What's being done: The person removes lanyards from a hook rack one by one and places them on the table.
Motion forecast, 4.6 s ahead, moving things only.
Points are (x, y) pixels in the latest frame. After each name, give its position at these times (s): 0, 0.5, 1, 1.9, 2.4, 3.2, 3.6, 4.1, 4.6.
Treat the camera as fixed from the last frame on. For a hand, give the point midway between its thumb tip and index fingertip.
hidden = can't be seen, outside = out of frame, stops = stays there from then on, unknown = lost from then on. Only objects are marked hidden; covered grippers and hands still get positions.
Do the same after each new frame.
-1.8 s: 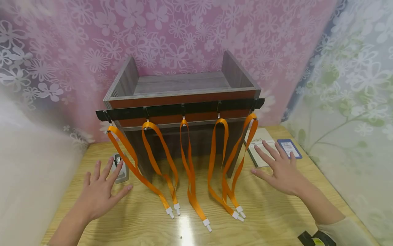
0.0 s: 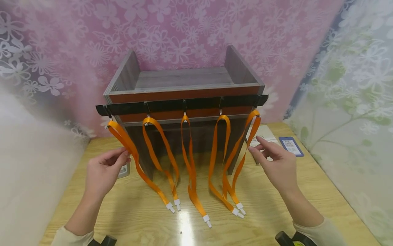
orange lanyard with white clip: (238, 152) (238, 152) (238, 150) (240, 149) (246, 148) (285, 137) (308, 132) (334, 140) (339, 143)
right hand: (255, 144) (252, 140) (246, 140) (245, 140) (252, 140) (295, 133) (321, 129) (349, 132) (355, 134)

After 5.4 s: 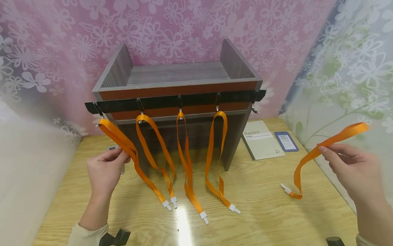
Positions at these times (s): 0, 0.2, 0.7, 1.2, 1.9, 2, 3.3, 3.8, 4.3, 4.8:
orange lanyard with white clip: (314, 154) (311, 156) (299, 169) (292, 176) (287, 183) (285, 183) (275, 191) stops
right hand: (324, 149) (317, 153) (302, 163) (298, 172) (289, 181) (288, 182) (289, 183) (290, 177) (288, 173) (280, 169)

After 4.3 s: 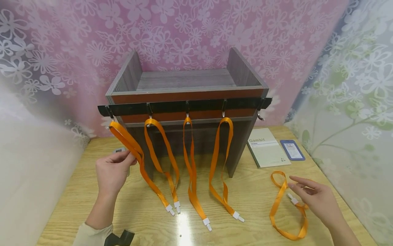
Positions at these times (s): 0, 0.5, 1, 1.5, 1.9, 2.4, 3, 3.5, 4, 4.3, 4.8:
orange lanyard with white clip: (216, 159) (216, 159) (216, 159) (216, 159) (216, 159) (216, 159) (216, 159) (216, 159) (219, 156) (224, 153) (235, 152)
right hand: (293, 181) (286, 176) (275, 171) (266, 168) (258, 165) (246, 162) (232, 161) (222, 163) (220, 164) (226, 164) (236, 162)

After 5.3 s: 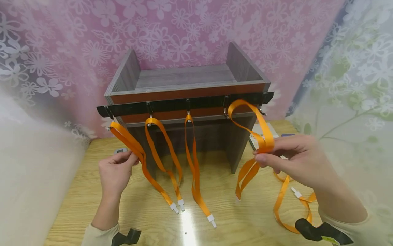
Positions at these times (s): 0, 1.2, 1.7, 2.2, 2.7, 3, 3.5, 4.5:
orange lanyard with white clip: (263, 148) (277, 166) (274, 175) (269, 179) (266, 184) (263, 188) (262, 192) (259, 205)
right hand: (261, 159) (281, 179) (279, 186) (273, 189) (270, 188) (269, 191) (263, 195) (269, 197)

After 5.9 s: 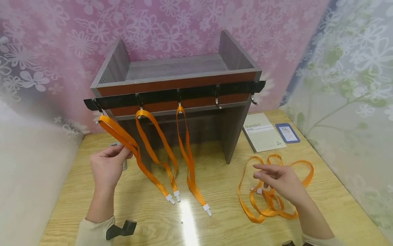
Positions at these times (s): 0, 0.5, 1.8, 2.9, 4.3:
orange lanyard with white clip: (190, 160) (190, 160) (190, 160) (183, 153) (205, 133)
right hand: (259, 171) (250, 167) (213, 157) (184, 158) (205, 146)

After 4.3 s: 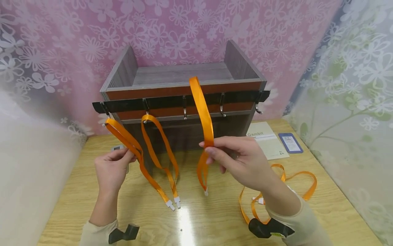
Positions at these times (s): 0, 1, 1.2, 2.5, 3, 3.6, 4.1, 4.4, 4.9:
orange lanyard with white clip: (209, 139) (234, 157) (235, 160) (230, 174) (227, 178) (224, 185) (223, 189) stops
right hand: (209, 152) (239, 161) (238, 164) (240, 178) (236, 182) (232, 195) (231, 203) (231, 208) (233, 200)

